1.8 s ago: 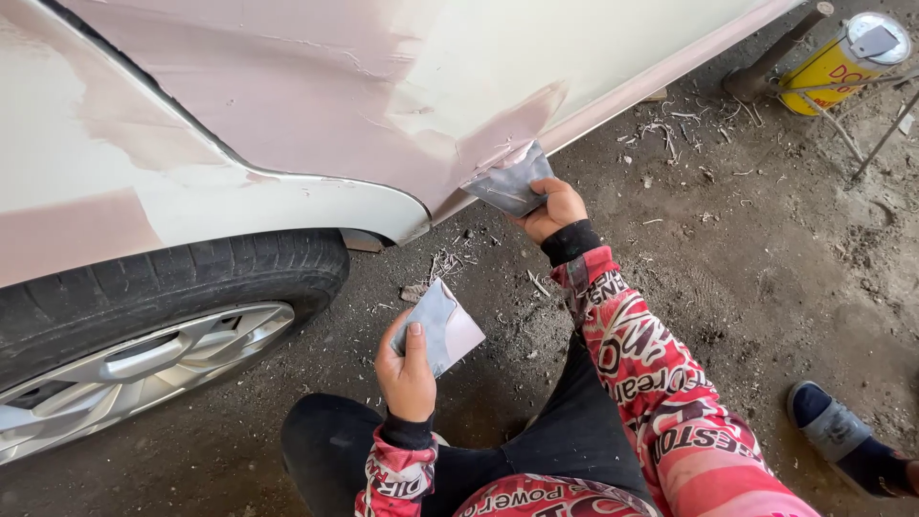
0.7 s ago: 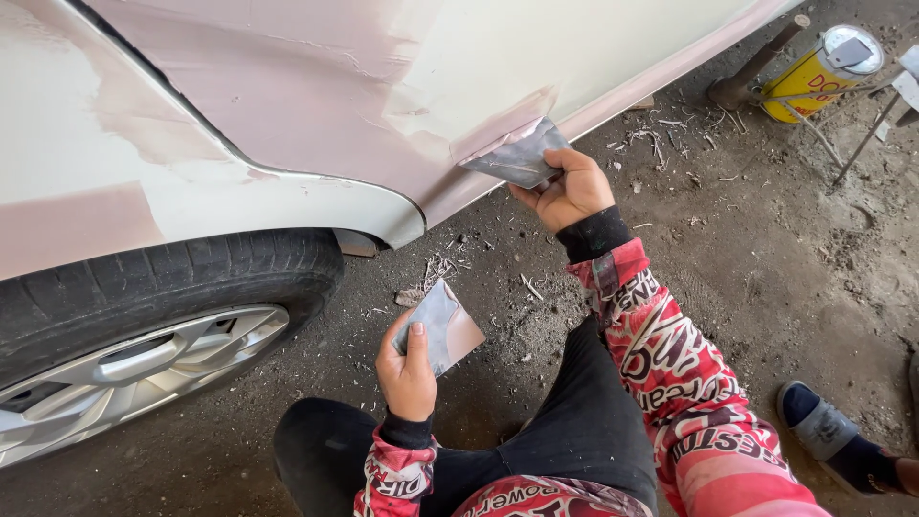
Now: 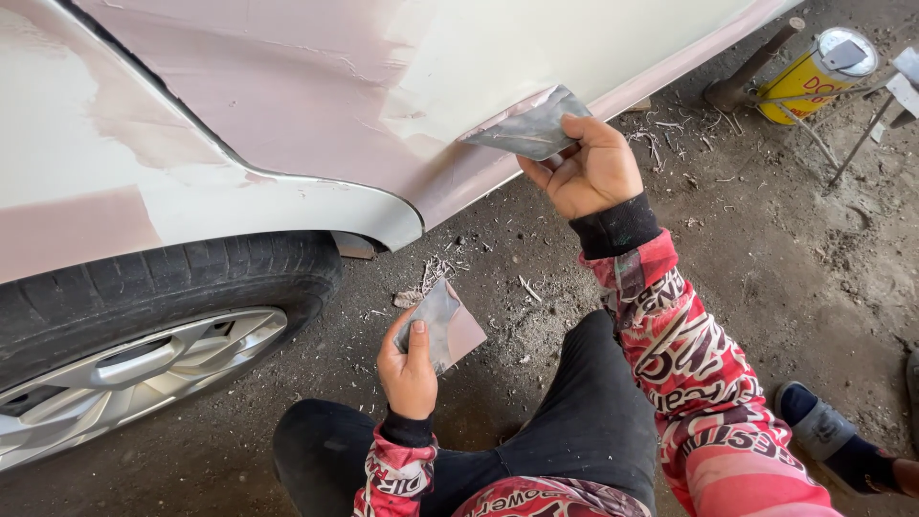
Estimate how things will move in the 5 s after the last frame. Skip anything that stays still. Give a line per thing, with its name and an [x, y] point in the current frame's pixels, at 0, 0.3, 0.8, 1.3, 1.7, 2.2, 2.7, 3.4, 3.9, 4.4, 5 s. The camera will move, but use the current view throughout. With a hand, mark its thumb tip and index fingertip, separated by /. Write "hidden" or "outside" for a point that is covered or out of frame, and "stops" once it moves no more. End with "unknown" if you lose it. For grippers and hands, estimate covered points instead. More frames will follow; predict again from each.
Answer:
wide metal putty spreader: [528, 126] [512, 210] [503, 261] [499, 180] [504, 177] [509, 163] [522, 134] [479, 290] [546, 187] [575, 171] [524, 173]
squarish metal putty spreader: [439, 327] [429, 302] [413, 306] [431, 318] [433, 320] [435, 320] [444, 322] [431, 306] [413, 319] [421, 318] [443, 313]
left hand: [418, 325]/[421, 308] [394, 301]/[405, 286] [374, 303]/[379, 284] [394, 312]/[399, 297] [398, 315]/[405, 299] [400, 313]/[405, 298] [411, 312]/[418, 298] [396, 305]/[400, 288] [378, 317]/[386, 298] [388, 313]/[391, 299] [417, 302]/[421, 294]
right hand: [570, 117]/[555, 113] [542, 232]/[544, 187] [521, 273]/[510, 239] [519, 176]/[509, 170] [523, 172]/[510, 166] [535, 152]/[522, 146] [563, 117]/[544, 112] [501, 312]/[479, 276] [560, 190]/[563, 165] [583, 184]/[597, 163] [512, 205]/[520, 172]

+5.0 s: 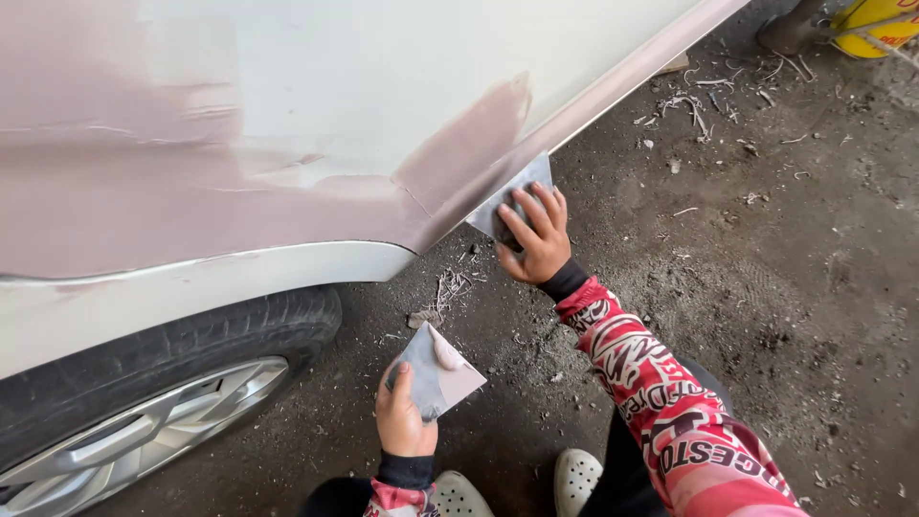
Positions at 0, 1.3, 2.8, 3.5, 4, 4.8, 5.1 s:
wide metal putty spreader: [511, 203] [485, 201] [454, 187] [442, 370] [460, 236] [454, 232] [449, 230]
squarish metal putty spreader: [434, 372] [445, 368] [390, 394] [349, 392] [368, 397] [382, 400] [384, 400]
left hand: [401, 365]/[409, 350] [415, 362]/[423, 350] [354, 390]/[368, 371] [309, 398]/[323, 375] [329, 398]/[342, 378] [345, 398]/[359, 379] [348, 398]/[360, 380]
right hand: [503, 241]/[506, 204] [471, 238]/[463, 211] [469, 222]/[447, 178] [466, 389]/[447, 356] [478, 229]/[471, 221] [468, 224]/[461, 218] [466, 222]/[455, 212]

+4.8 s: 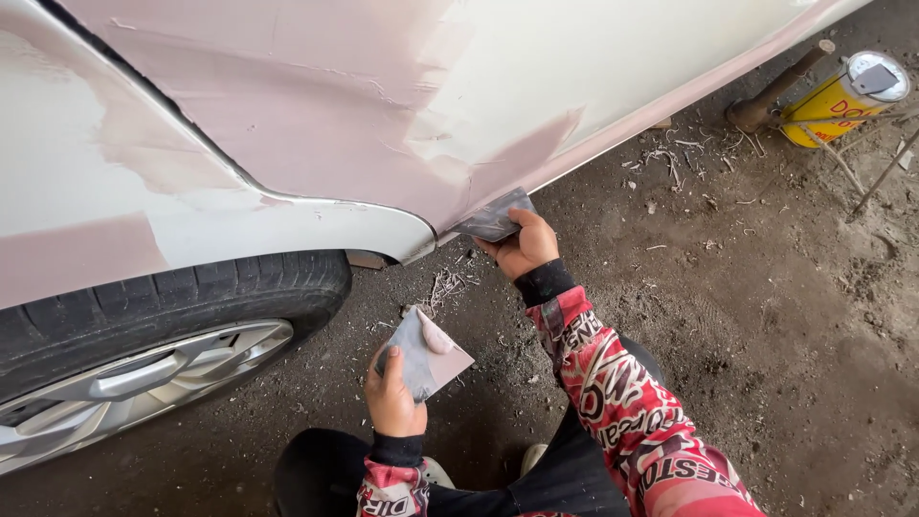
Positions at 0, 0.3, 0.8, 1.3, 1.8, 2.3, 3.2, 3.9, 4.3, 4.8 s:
wide metal putty spreader: [497, 217] [499, 212] [524, 181] [496, 345] [543, 294] [515, 333] [487, 356] [495, 379] stops
squarish metal putty spreader: [422, 355] [423, 356] [429, 354] [452, 354] [450, 361] [473, 341] [447, 356] [471, 390] [478, 396] [458, 383]
left hand: [391, 349]/[401, 336] [393, 349]/[401, 337] [397, 350]/[403, 338] [418, 349]/[426, 332] [415, 354]/[422, 336] [462, 353]/[462, 331] [414, 349]/[425, 331] [436, 363]/[463, 364] [446, 368]/[473, 369] [426, 362]/[444, 360]
right hand: [514, 211]/[502, 206] [518, 206]/[504, 199] [550, 180]/[529, 165] [505, 376]/[491, 333] [551, 313]/[551, 274] [514, 383]/[497, 347] [509, 383]/[491, 349] [502, 365]/[485, 357] [503, 369]/[488, 368] [511, 373]/[500, 375]

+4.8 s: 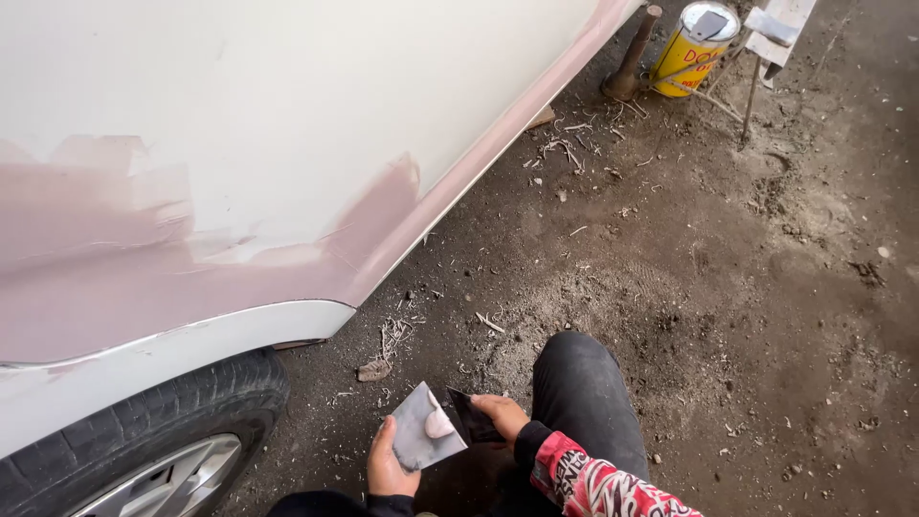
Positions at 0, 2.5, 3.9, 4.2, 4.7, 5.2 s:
wide metal putty spreader: [465, 414] [480, 409] [442, 385] [454, 364] [461, 364] [477, 361]
squarish metal putty spreader: [424, 428] [415, 438] [413, 381] [398, 385] [423, 368] [478, 436]
left hand: [385, 419]/[405, 410] [382, 429]/[408, 410] [398, 382]/[401, 367] [365, 391]/[377, 369] [394, 376]/[397, 364] [453, 416]/[462, 403]
right hand: [476, 398]/[466, 403] [493, 399]/[479, 379] [468, 431]/[438, 404] [474, 383]/[452, 360] [488, 371]/[460, 350] [511, 340]/[482, 340]

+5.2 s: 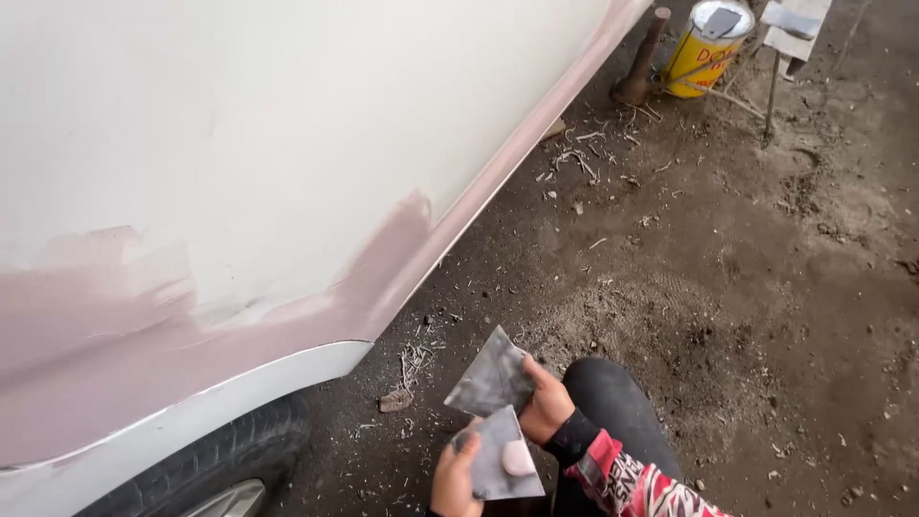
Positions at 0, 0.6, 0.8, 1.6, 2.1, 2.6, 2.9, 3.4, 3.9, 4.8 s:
wide metal putty spreader: [492, 378] [461, 387] [455, 379] [475, 395] [456, 426] [446, 440] [464, 425] [413, 426] [468, 390] [540, 258]
squarish metal putty spreader: [497, 455] [478, 445] [478, 436] [537, 424] [588, 421] [583, 440] [513, 431] [480, 464] [702, 344] [635, 192]
left hand: [469, 435]/[478, 420] [448, 431]/[462, 417] [443, 426]/[458, 410] [477, 441]/[494, 418] [454, 451]/[437, 414] [402, 424]/[429, 399] [428, 410]/[448, 394] [377, 418]/[395, 389] [434, 381]/[457, 365] [516, 255]/[523, 259]
right hand: [527, 355]/[497, 355] [533, 400]/[515, 395] [526, 436]/[514, 427] [543, 467]/[546, 457] [627, 443]/[618, 411] [606, 470]/[609, 410] [538, 474]/[535, 405] [486, 504]/[467, 464] [739, 374]/[713, 309] [649, 185]/[632, 181]

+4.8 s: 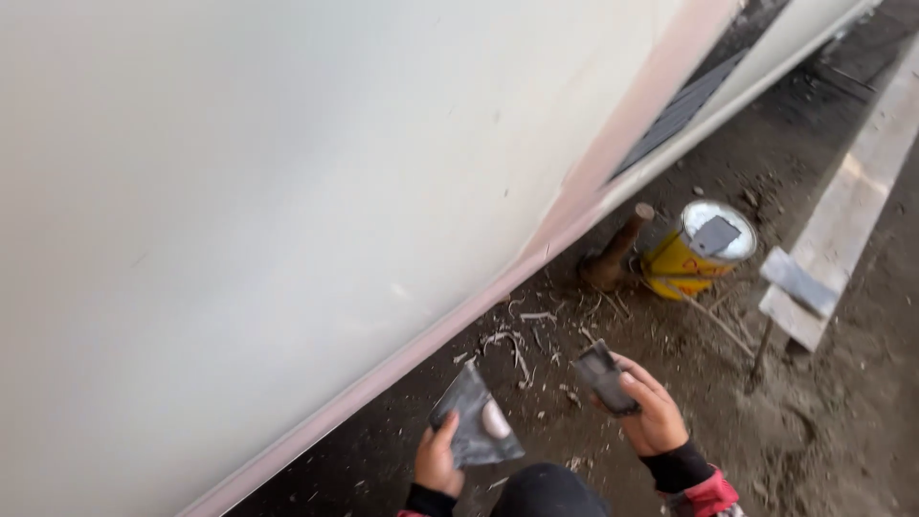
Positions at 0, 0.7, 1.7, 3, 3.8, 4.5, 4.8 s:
wide metal putty spreader: [475, 421] [477, 459] [488, 408] hidden hidden hidden hidden
squarish metal putty spreader: [605, 378] [611, 426] [556, 420] [540, 267] [547, 255] [582, 246] [567, 270]
left hand: [444, 415]/[455, 414] [457, 438]/[463, 436] [472, 417]/[492, 413] unknown
right hand: [624, 379]/[604, 359] [621, 425]/[608, 401] [547, 468]/[538, 427] [527, 294]/[532, 267] [533, 277]/[545, 252] [562, 270]/[574, 246] [560, 297]/[565, 269]

